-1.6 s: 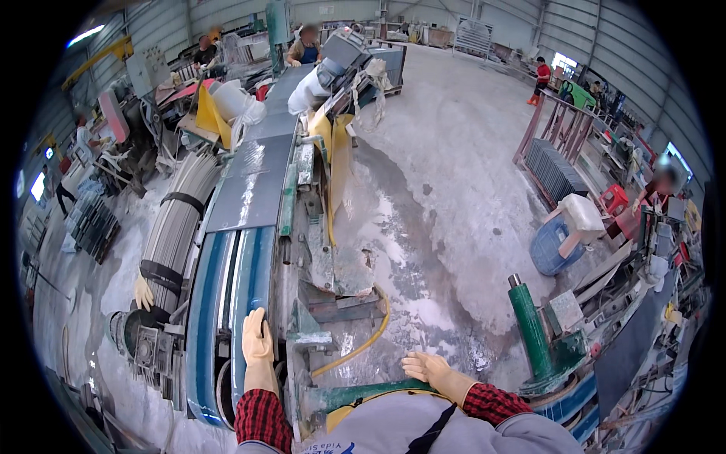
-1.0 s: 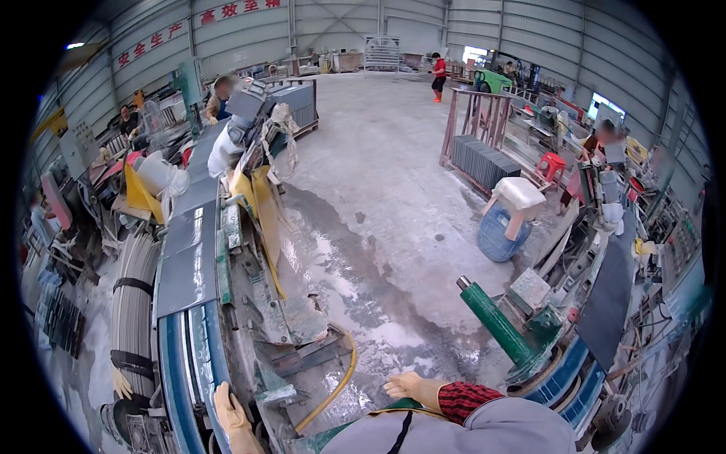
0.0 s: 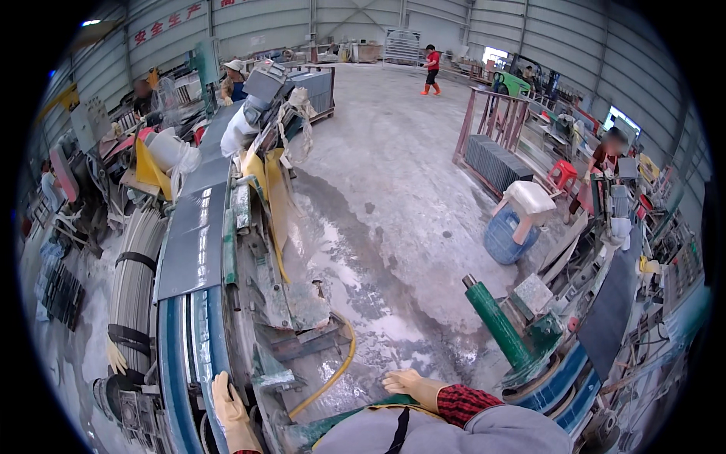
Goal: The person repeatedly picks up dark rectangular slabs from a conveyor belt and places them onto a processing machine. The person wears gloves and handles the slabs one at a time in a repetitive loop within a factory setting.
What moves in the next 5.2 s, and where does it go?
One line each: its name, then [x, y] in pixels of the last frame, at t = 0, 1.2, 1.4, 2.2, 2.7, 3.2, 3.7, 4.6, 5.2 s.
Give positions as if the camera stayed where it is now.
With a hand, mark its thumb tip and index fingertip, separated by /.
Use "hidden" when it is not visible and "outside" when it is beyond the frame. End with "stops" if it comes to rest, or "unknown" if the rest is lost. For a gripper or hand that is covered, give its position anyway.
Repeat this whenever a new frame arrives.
left hand: [228, 387]/[224, 375] [232, 398]/[227, 385] [234, 399]/[228, 387] [236, 407]/[230, 395] [237, 409]/[231, 398] [240, 414]/[233, 403] [239, 420]/[232, 409] [216, 363]/[211, 353] [225, 370]/[217, 359]

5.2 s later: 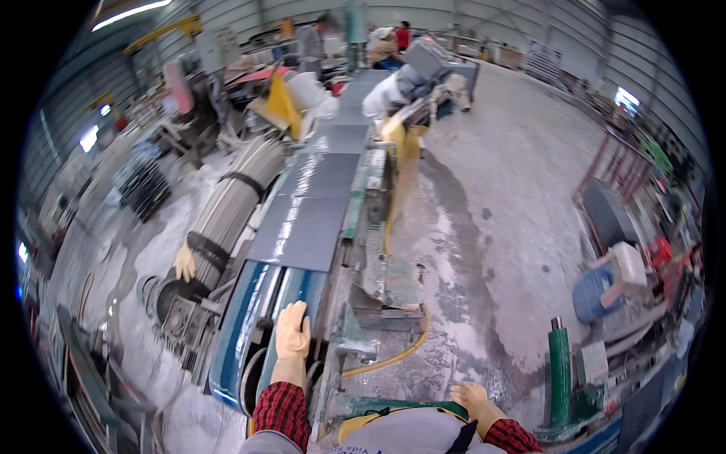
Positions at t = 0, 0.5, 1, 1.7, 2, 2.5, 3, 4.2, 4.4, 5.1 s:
dark gray stone slab: [297, 232] [297, 232] [297, 232] [297, 232] [297, 232] [297, 232] [297, 232] [303, 243] [288, 257] [572, 423]
left hand: [306, 319]/[304, 306] [305, 324]/[302, 311] [303, 328]/[300, 314] [303, 334]/[299, 321] [303, 336]/[299, 323] [301, 342]/[298, 328] [275, 317]/[278, 313] [249, 240]/[258, 240] [234, 247]/[233, 246] [534, 424]/[540, 409]
right hand: [465, 382]/[456, 383] [470, 381]/[459, 382] [468, 383]/[456, 384] [465, 380]/[460, 381] [465, 381]/[460, 381] [466, 380]/[460, 382] [470, 382]/[460, 383] [470, 387]/[463, 385] [478, 393]/[467, 388] [574, 435]/[560, 422]

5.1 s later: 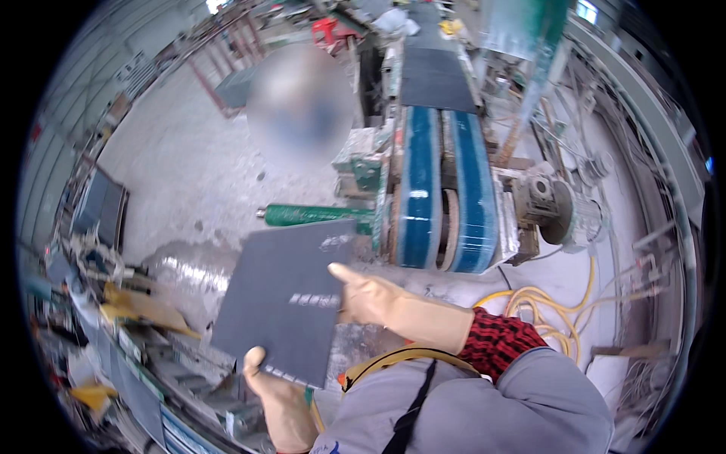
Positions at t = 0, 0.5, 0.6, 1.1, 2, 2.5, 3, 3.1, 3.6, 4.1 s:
dark gray stone slab: [284, 299] [444, 184] [444, 175] [441, 136] [440, 124] [435, 116] stops
left hand: [260, 353]/[269, 322] [387, 201]/[391, 196] [395, 186]/[397, 181] [406, 143]/[409, 141] [403, 127]/[397, 122] [361, 177]/[349, 168] [232, 359]/[226, 358] [230, 390]/[225, 387] outside outside
right hand: [331, 272]/[314, 281] [465, 219]/[461, 210] [466, 207]/[465, 199] [461, 170]/[462, 167] [455, 154]/[448, 160] [455, 161]/[443, 177] [365, 255]/[354, 262] [352, 265]/[340, 272] [289, 327]/[283, 334] [279, 355]/[284, 354]

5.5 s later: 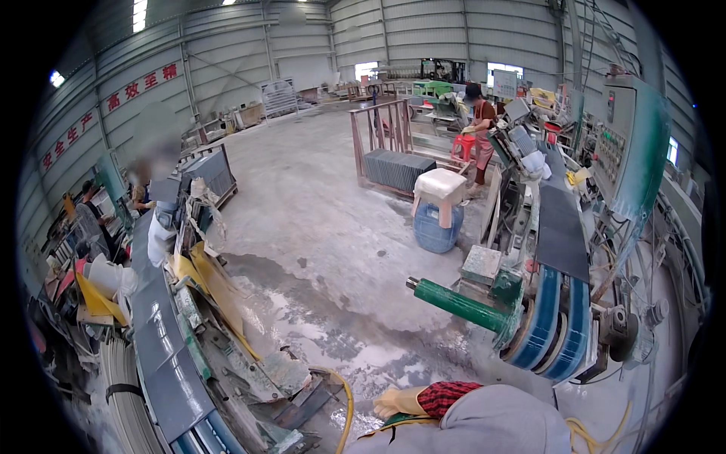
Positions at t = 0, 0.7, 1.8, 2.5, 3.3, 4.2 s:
left hand: [232, 450]/[217, 444] [228, 443]/[216, 438] [233, 453]/[220, 447] outside/[224, 448] outside outside
right hand: [378, 411]/[386, 410] [381, 400]/[385, 403] [383, 402]/[387, 406] [382, 405]/[385, 411] [384, 398]/[380, 404] [385, 394]/[385, 395]

